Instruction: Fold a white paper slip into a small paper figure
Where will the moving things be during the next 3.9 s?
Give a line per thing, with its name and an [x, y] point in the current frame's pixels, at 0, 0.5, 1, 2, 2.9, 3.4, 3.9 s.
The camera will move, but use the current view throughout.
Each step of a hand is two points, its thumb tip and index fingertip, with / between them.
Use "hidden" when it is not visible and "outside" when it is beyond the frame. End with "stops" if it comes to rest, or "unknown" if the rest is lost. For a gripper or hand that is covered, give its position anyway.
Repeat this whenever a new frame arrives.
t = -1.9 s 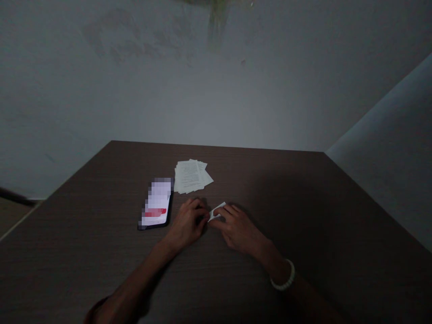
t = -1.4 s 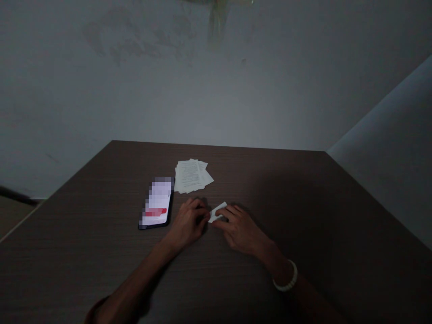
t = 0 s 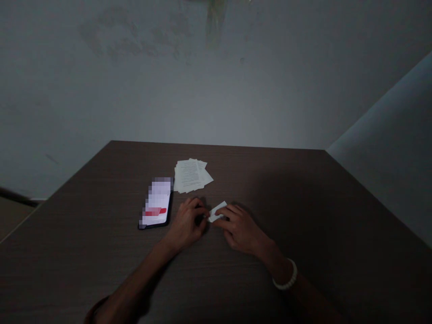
left hand: [203, 221]/[209, 219] [205, 218]/[210, 219] [205, 219]/[210, 219] [210, 222]/[213, 225] [215, 225]/[215, 222] [214, 227]/[216, 222] [215, 228]/[213, 229]
right hand: [225, 230]/[213, 226] [223, 230]/[209, 224] [229, 230]/[216, 228] [229, 214]/[224, 212] [235, 222]/[226, 219] [228, 222]/[225, 222] [227, 220]/[226, 221]

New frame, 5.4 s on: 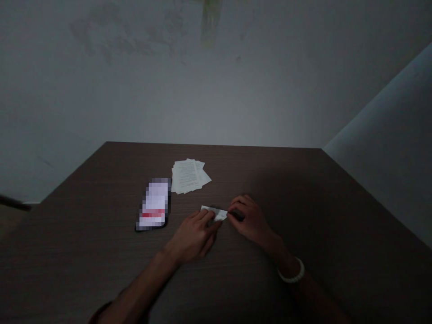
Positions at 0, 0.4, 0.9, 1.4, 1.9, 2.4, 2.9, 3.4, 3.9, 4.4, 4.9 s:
left hand: [214, 233]/[223, 224] [214, 234]/[224, 223] [215, 234]/[224, 223] [215, 233]/[224, 222] [215, 234]/[223, 225] [215, 233]/[221, 226] [202, 216]/[212, 208] [204, 214]/[211, 209] [204, 216]/[210, 218] [204, 222]/[209, 221] [207, 226]/[217, 218]
right hand: [230, 213]/[229, 214] [225, 217]/[225, 216] [225, 216]/[226, 215] [226, 215]/[226, 212] [224, 218]/[224, 210] [230, 209]/[226, 209] [226, 214]/[224, 209] [222, 215]/[222, 211] [220, 215]/[220, 215] stops

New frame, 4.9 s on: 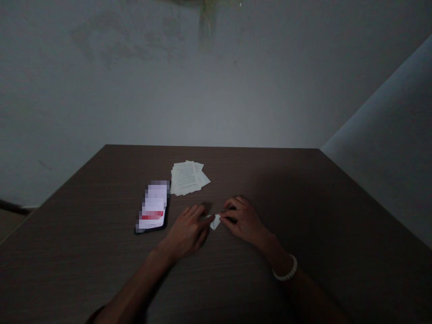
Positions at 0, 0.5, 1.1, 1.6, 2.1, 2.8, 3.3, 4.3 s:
left hand: [207, 227]/[217, 219] [206, 222]/[203, 226] [204, 219]/[203, 220] [204, 219]/[204, 219] [205, 216]/[206, 218] [200, 219]/[206, 219] [206, 218]/[209, 216] [203, 219]/[207, 213]
right hand: [221, 218]/[220, 218] [222, 219]/[220, 217] [222, 219]/[219, 215] [221, 220]/[222, 217] [224, 215]/[222, 217] [224, 217]/[221, 219] [221, 220]/[218, 221] [219, 225]/[210, 220]

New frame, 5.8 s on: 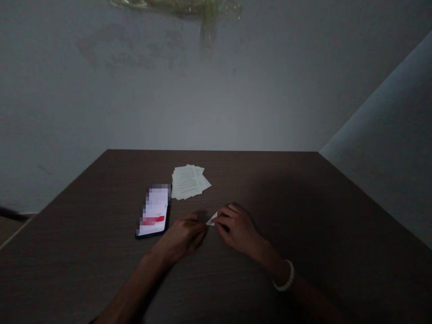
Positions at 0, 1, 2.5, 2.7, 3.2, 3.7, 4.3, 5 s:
left hand: [204, 230]/[205, 238] [204, 235]/[201, 241] [203, 233]/[202, 237] [203, 233]/[203, 238] [203, 231]/[204, 232] [209, 234]/[212, 219] [214, 244]/[214, 231] [208, 233]/[214, 230]
right hand: [217, 224]/[212, 225] [211, 217]/[214, 221] [210, 219]/[213, 221] [209, 221]/[214, 219] [220, 214]/[217, 215] [226, 229]/[216, 226] [223, 232]/[212, 224] [222, 234]/[216, 227]

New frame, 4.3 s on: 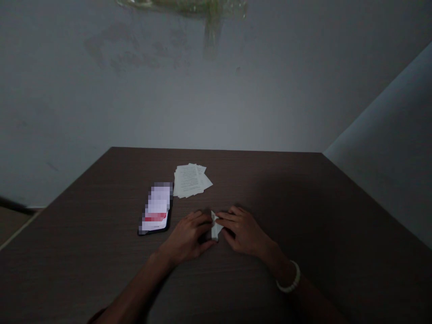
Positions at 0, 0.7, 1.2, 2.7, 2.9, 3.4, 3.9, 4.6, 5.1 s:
left hand: [214, 242]/[214, 230] [209, 232]/[215, 229] [211, 230]/[213, 232] [211, 225]/[213, 231] [211, 225]/[214, 229] [207, 224]/[212, 226] [206, 232]/[215, 228] [210, 232]/[211, 232] [206, 235]/[210, 232]
right hand: [223, 231]/[213, 222] [223, 233]/[217, 226] [222, 234]/[217, 225] [220, 227]/[216, 228] [217, 227]/[216, 229] [217, 225]/[215, 229] [220, 221]/[218, 225] [220, 222]/[218, 224] [216, 222]/[214, 220]

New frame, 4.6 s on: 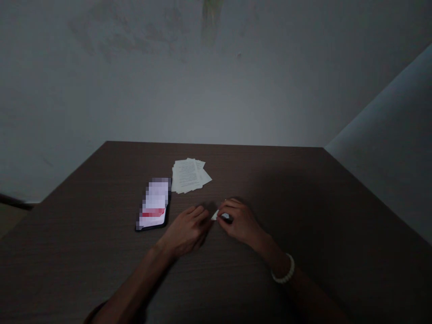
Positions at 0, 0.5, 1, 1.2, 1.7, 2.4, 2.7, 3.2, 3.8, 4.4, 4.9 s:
left hand: [208, 227]/[209, 227] [205, 230]/[209, 227] [206, 229]/[207, 228] [205, 229]/[208, 228] [206, 229]/[210, 227] [207, 229]/[208, 229] [206, 229]/[208, 229] [207, 228]/[208, 229] [210, 221]/[207, 224] [208, 218]/[210, 216] [207, 218]/[209, 218]
right hand: [219, 217]/[217, 219] [215, 217]/[213, 215] [218, 216]/[212, 212] [220, 216]/[212, 211] [216, 216]/[213, 209] [219, 217]/[211, 209] [219, 216]/[211, 208] [219, 217]/[211, 208] [226, 213]/[214, 205] [225, 210]/[220, 204] [224, 214]/[225, 215]

